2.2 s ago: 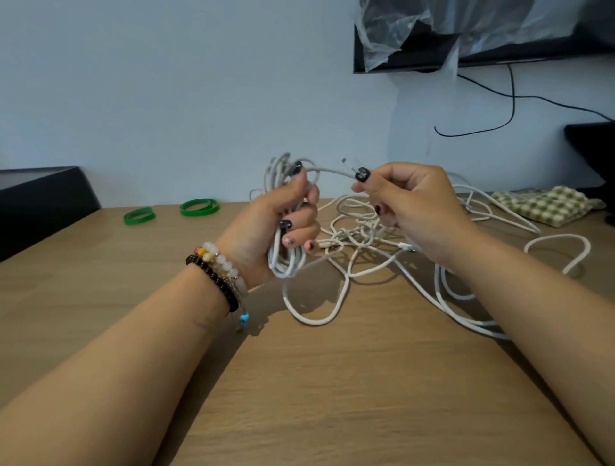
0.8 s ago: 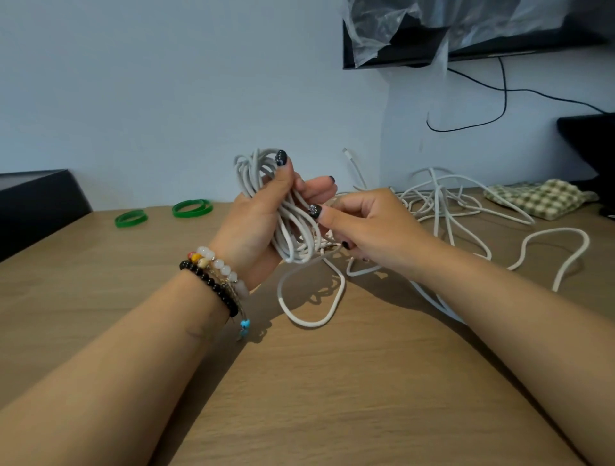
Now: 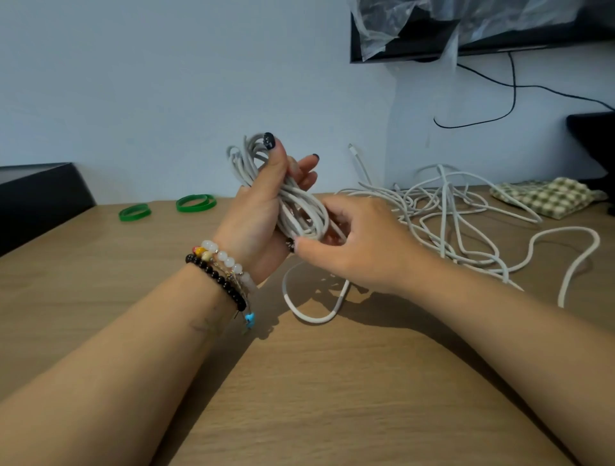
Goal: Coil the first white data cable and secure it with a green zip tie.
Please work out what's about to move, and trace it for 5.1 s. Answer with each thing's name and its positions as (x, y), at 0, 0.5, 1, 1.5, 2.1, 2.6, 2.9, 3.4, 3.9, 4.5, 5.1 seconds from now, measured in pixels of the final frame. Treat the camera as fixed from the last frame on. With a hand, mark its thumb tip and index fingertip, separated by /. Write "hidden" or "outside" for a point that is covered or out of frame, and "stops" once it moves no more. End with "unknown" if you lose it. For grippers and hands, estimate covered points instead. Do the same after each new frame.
white data cable: (293, 202) (304, 203) (301, 199) (236, 185) (256, 202) (289, 202) (287, 193) (287, 179) (267, 180) (296, 196) (315, 210)
left hand: (281, 140)/(295, 175) (311, 156)/(323, 183) (294, 159)/(319, 185) (220, 128)/(233, 159) (239, 121)/(257, 149) (298, 153)/(335, 181) (315, 172)/(332, 203) (313, 173)/(311, 197) (285, 185)/(279, 196) (325, 203)/(313, 227) (352, 243)/(349, 244)
right hand: (290, 240)/(294, 232) (318, 224)/(323, 227) (306, 222)/(309, 210) (306, 219)/(291, 235) (302, 233)/(307, 253) (320, 203)/(330, 206) (318, 216)/(323, 217) (311, 222)/(323, 221) (352, 200)/(382, 216) (351, 177)/(352, 199) (343, 173)/(353, 173)

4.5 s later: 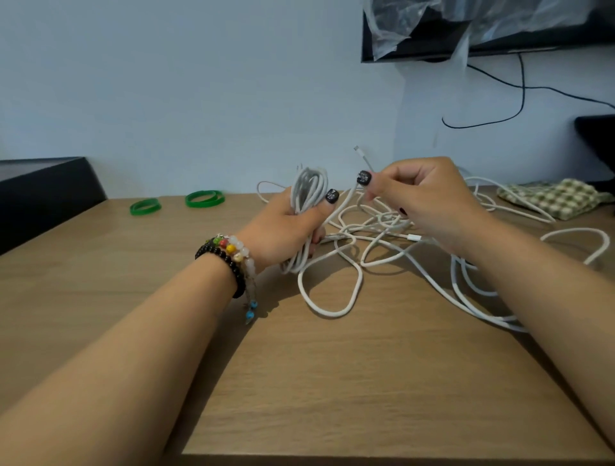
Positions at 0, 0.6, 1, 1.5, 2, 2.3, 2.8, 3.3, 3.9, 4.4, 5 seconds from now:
white data cable: (307, 192) (326, 206) (302, 171) (306, 181) (308, 185) (291, 173) (277, 172) (252, 163) (352, 203) (349, 211) (264, 164)
left hand: (335, 199)/(323, 223) (361, 238)/(359, 239) (350, 184)/(345, 220) (348, 202)/(326, 227) (345, 197)/(364, 180) (327, 168)/(339, 183) (313, 158)/(325, 181) (289, 140)/(290, 176) (350, 230)/(353, 234) (356, 220)/(351, 204) (284, 155)/(289, 181)
right hand: (362, 174)/(362, 195) (356, 169)/(365, 170) (374, 158)/(359, 161) (361, 181)/(348, 184) (354, 188)/(348, 201) (335, 196)/(345, 232) (330, 205)/(330, 241) (335, 205)/(330, 232) (309, 195)/(341, 196) (352, 166)/(365, 194) (348, 183)/(340, 176)

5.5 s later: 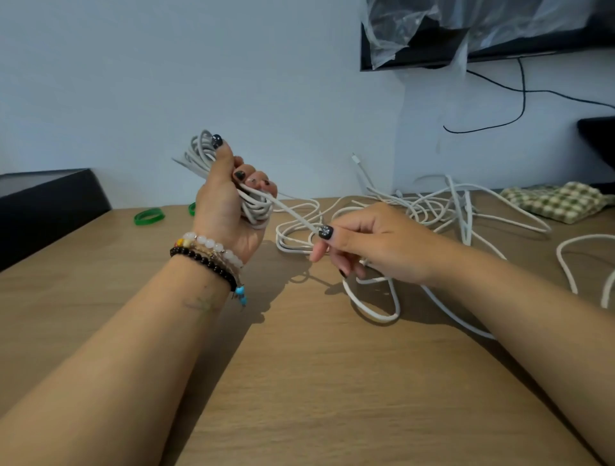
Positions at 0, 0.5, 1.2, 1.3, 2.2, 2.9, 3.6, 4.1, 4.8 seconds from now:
white data cable: (245, 197) (287, 228) (294, 245) (296, 248) (265, 199) (344, 254) (266, 204) (293, 208) (259, 225)
left hand: (221, 141)/(237, 165) (284, 158)/(295, 181) (306, 204)/(317, 225) (304, 203)/(318, 217) (292, 203)/(293, 209) (342, 264)/(342, 248) (283, 201)/(290, 204) (331, 240)/(330, 229) (249, 170)/(267, 194)
right hand: (325, 232)/(315, 259) (318, 253)/(345, 269) (334, 253)/(353, 271) (332, 253)/(346, 269) (386, 219)/(393, 229) (388, 199)/(398, 223) (354, 236)/(336, 240) (351, 240)/(344, 270) (340, 238)/(328, 266)

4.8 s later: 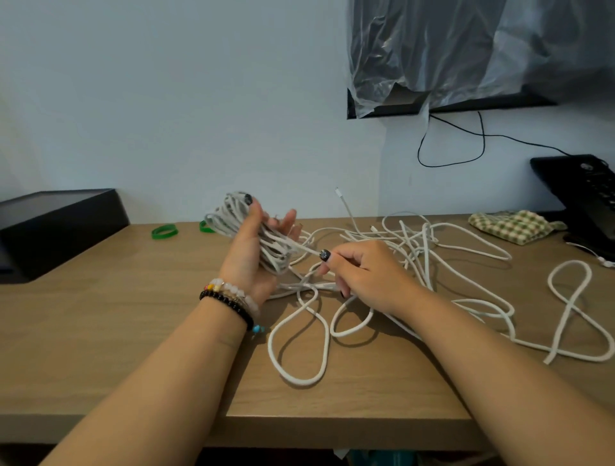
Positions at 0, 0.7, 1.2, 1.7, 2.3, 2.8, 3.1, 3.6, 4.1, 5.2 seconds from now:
white data cable: (264, 240) (261, 221) (327, 222) (370, 234) (252, 13) outside (96, 39) (228, 42) (310, 149) (137, 163)
left hand: (257, 198)/(271, 217) (296, 222)/(285, 239) (346, 241)/(330, 255) (374, 259)/(354, 262) (283, 40)/(267, 54) outside (138, 67)/(103, 89) (279, 72)/(264, 97) (341, 196)/(339, 200) (171, 180)/(160, 191)
right hand: (326, 252)/(317, 273) (341, 252)/(338, 258) (403, 296)/(401, 270) (389, 300)/(383, 278) (442, 221)/(431, 216) (363, 243)/(360, 260) (387, 193)/(374, 207) outside (421, 8)/(406, 14) (370, 139)/(361, 171)

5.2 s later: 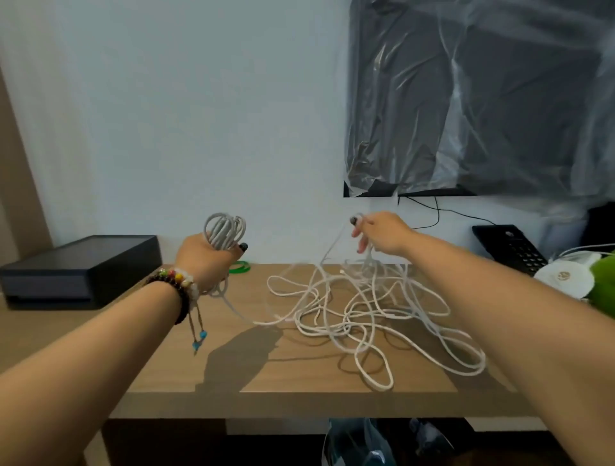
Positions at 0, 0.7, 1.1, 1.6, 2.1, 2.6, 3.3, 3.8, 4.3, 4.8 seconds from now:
white data cable: (224, 233) (324, 210) (337, 221) (320, 227) (316, 205) (360, 340) (357, 333) (336, 290) (330, 277) (319, 222)
left hand: (247, 245)/(238, 251) (343, 222)/(331, 231) (357, 236)/(351, 237) (346, 246)/(340, 250) (343, 223)/(341, 219) (360, 365)/(355, 366) (357, 358)/(357, 342) (335, 301)/(332, 295) (333, 292)/(327, 286) (323, 236)/(308, 233)
right hand: (360, 221)/(355, 240) (368, 73)/(342, 99) (418, 111)/(387, 131) (393, 230)/(389, 230) (340, 262)/(330, 270) (364, 173)/(359, 177) (386, 355)/(399, 331) (358, 304)/(364, 300) (373, 281)/(375, 283) (401, 129)/(396, 162)

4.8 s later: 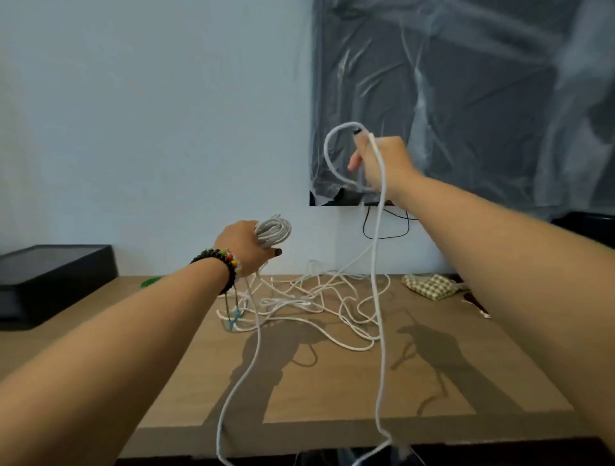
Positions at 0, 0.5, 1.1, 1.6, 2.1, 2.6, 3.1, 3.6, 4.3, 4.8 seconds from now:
white data cable: (273, 233) (281, 238) (335, 242) (278, 150) (207, 58) (227, 222) (252, 268) (232, 275) (233, 269) (263, 268)
left hand: (280, 247)/(265, 244) (302, 257)/(289, 260) (362, 266)/(354, 273) (327, 166)/(317, 177) (256, 40)/(248, 76) (249, 217)/(245, 234) (273, 258)/(270, 280) (238, 252)/(247, 268) (243, 248)/(247, 263) (284, 260)/(278, 283)
right hand: (357, 135)/(351, 169) (376, 32)/(356, 103) (406, 145)/(405, 181) (315, 257)/(324, 265) (324, 41)/(329, 49) (363, 295)/(356, 270) (296, 315)/(298, 288) (294, 273)/(287, 284) (275, 315)/(285, 329) (279, 297)/(275, 315)

